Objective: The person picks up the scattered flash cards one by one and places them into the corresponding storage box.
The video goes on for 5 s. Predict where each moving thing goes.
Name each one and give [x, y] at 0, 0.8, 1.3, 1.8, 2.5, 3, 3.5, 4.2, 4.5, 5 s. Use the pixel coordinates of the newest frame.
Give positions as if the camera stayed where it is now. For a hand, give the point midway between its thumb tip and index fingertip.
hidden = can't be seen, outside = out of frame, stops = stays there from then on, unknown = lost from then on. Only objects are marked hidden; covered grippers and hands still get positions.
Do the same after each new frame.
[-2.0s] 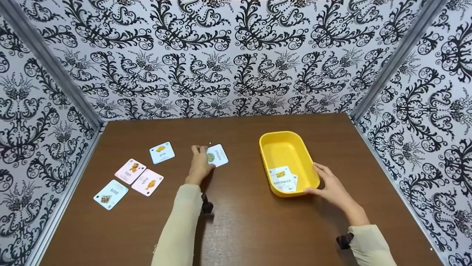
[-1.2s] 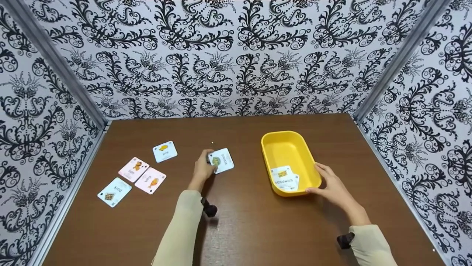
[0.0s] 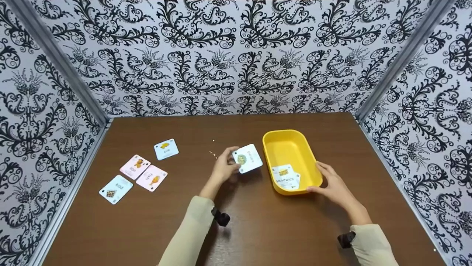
light blue flash card with round green picture: [247, 158] [280, 167] [287, 171] [284, 173] [285, 177] stops
left hand: [241, 159] [273, 165] [281, 171] [284, 172] [279, 170] [269, 171] [253, 172] [203, 177] [177, 179] [144, 183]

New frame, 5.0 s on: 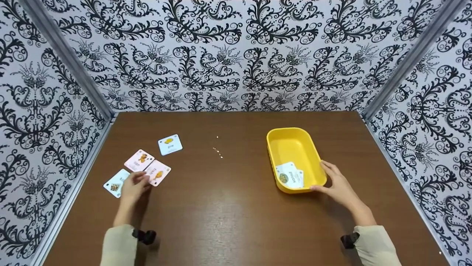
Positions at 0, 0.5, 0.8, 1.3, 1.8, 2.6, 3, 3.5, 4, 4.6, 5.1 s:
light blue pizza flash card: [118, 183] [123, 180] [122, 181] [122, 183] [122, 185] [131, 172] [147, 168] [164, 167] [181, 163] [209, 160] [233, 158]
left hand: [148, 178] [122, 180] [117, 185] [115, 187] [112, 186] [122, 175] [138, 169] [157, 168] [174, 164] [202, 158] [225, 157]

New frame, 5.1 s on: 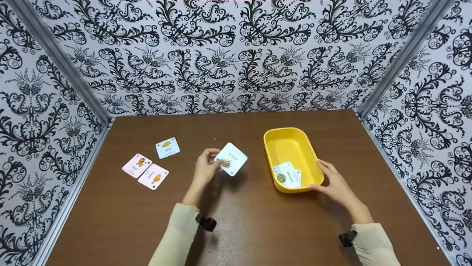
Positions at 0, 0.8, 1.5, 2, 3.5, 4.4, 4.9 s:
light blue pizza flash card: [230, 159] [266, 167] [286, 171] stops
left hand: [223, 159] [260, 166] [270, 169] [263, 171] [174, 168] [152, 178] [151, 183]

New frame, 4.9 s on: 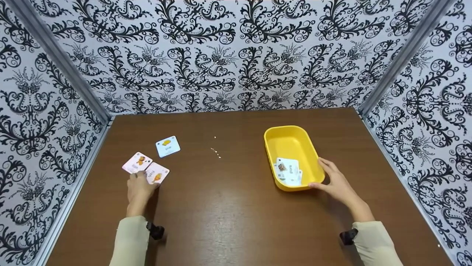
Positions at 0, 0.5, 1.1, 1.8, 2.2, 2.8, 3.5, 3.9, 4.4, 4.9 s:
pink fish flash card: [156, 174] [158, 177] [166, 180] [177, 175] [186, 173] [205, 170] [237, 167] [252, 168] [271, 170] [278, 172]
left hand: [151, 182] [151, 182] [157, 181] [167, 179] [176, 177] [194, 174] [227, 170] [242, 170] [261, 170] [270, 174]

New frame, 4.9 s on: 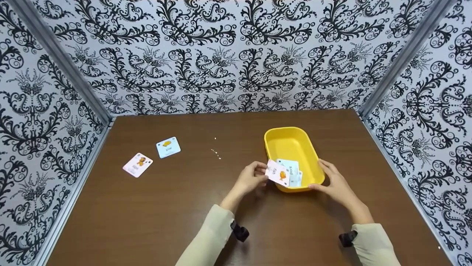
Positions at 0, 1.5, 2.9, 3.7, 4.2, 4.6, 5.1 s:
pink fish flash card: [278, 173] [293, 177] stops
pink lion flash card: [138, 165] [138, 165] [140, 162] [143, 170] [144, 174] stops
left hand: [269, 175] [214, 166] [137, 165] [138, 176] [138, 181] stops

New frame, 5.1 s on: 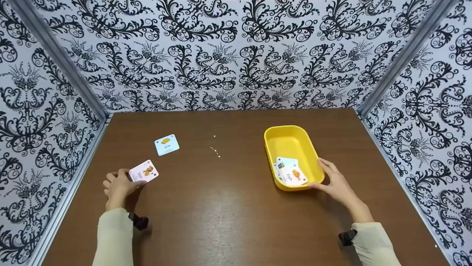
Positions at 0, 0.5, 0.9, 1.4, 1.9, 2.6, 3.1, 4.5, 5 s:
pink lion flash card: [143, 172] [141, 173] [143, 174] [147, 173] [155, 169] [183, 161] [213, 160] [273, 168] [286, 171]
left hand: [137, 180] [132, 180] [132, 179] [136, 178] [145, 173] [173, 165] [203, 162] [266, 167] [267, 169]

